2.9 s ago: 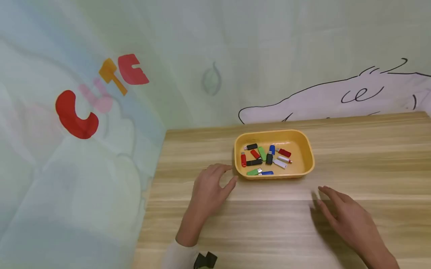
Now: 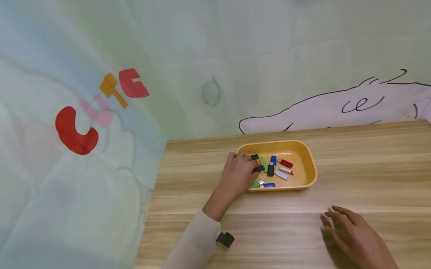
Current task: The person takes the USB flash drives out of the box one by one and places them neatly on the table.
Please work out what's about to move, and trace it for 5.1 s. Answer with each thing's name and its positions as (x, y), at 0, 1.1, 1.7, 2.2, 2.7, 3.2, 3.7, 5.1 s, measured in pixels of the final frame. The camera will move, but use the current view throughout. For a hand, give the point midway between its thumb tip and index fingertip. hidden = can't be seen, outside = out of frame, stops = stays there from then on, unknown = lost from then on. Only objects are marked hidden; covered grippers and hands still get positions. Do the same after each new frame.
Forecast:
black USB flash drive: (257, 170) (246, 179) (242, 188) (241, 197) (244, 202) (244, 203) stops
left hand: (248, 170) (240, 179) (235, 188) (235, 196) (237, 202) (237, 204) stops

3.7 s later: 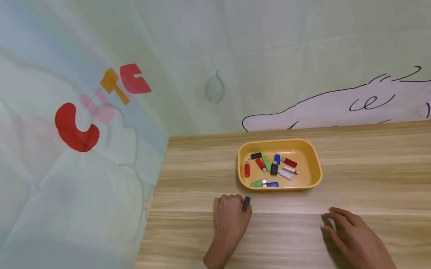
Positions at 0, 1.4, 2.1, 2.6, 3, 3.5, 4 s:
left hand: (239, 205) (237, 206) (232, 184) (239, 171) (245, 171) (242, 169) (242, 168)
right hand: (315, 219) (310, 218) (312, 192) (300, 178) (296, 174) stops

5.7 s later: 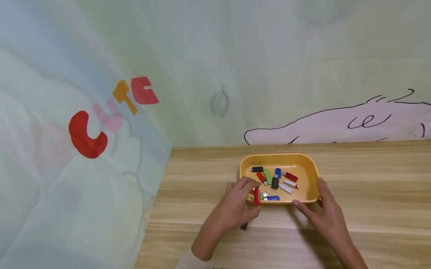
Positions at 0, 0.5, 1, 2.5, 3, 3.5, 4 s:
red rounded USB flash drive: (257, 197) (256, 208) (258, 220) (255, 225) stops
left hand: (253, 196) (251, 206) (254, 220) (250, 226) (250, 226) (251, 225) (251, 217)

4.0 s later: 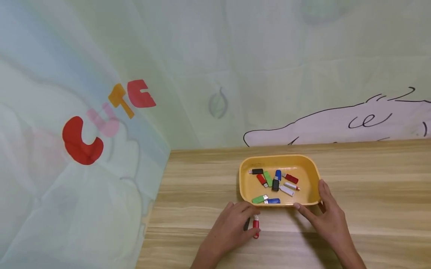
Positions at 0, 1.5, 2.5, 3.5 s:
left hand: (252, 221) (248, 188) (253, 180) (255, 180)

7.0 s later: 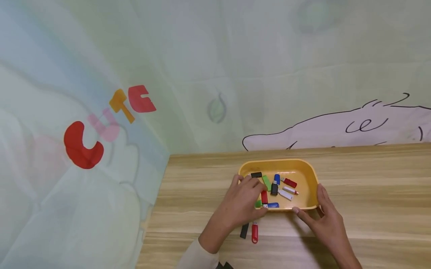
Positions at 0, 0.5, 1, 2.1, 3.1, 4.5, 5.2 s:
red rectangular USB flash drive: (264, 198) (264, 205) (268, 214) (265, 226) (263, 231) stops
left hand: (258, 199) (259, 206) (262, 214) (259, 226) (258, 231) stops

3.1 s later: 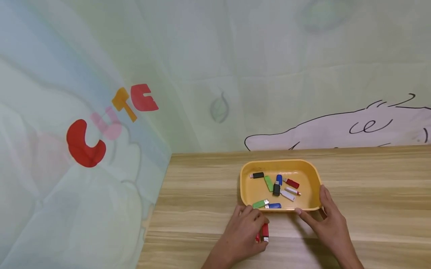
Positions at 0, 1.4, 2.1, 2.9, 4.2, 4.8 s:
left hand: (260, 232) (258, 233) (259, 234) (258, 235) (258, 218) (255, 208)

